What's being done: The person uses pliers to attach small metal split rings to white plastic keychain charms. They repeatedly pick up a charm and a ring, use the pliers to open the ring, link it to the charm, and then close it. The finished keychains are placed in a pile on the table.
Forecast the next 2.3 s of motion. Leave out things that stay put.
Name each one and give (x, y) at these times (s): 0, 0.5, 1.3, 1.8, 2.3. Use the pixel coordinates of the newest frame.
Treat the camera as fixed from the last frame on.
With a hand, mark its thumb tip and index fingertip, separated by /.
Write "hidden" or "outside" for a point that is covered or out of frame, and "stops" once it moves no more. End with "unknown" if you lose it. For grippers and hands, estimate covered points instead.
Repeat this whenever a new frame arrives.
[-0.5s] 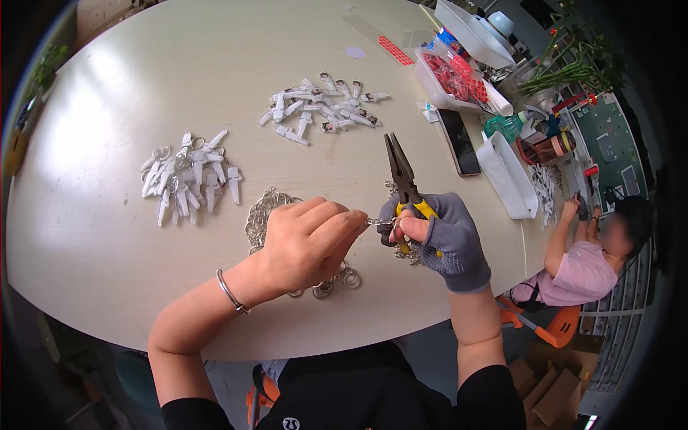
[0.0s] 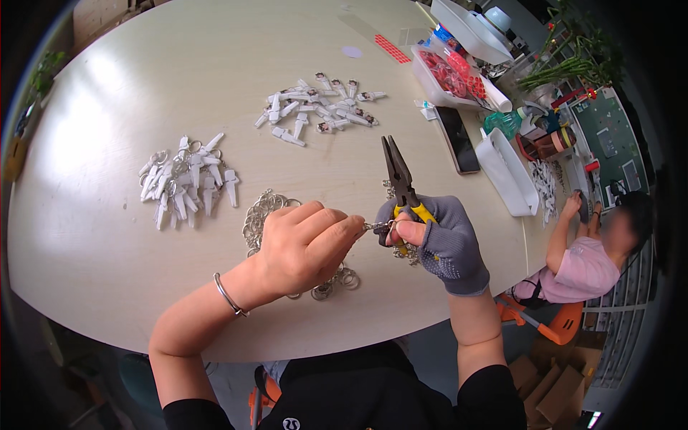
yellow-handled needle-nose pliers: (403, 190) (412, 213) (392, 264) (393, 267) (395, 272)
metal key ring with connector: (380, 226) (375, 244) hidden hidden hidden
left hand: (354, 230)/(359, 221) (342, 239)/(359, 222) (323, 247)/(346, 227) (320, 252)/(348, 227) (327, 233)/(354, 235)
right hand: (398, 224)/(382, 225) (404, 251)/(400, 241) (384, 282)/(407, 277) (385, 281)/(406, 278) (387, 289)/(409, 284)

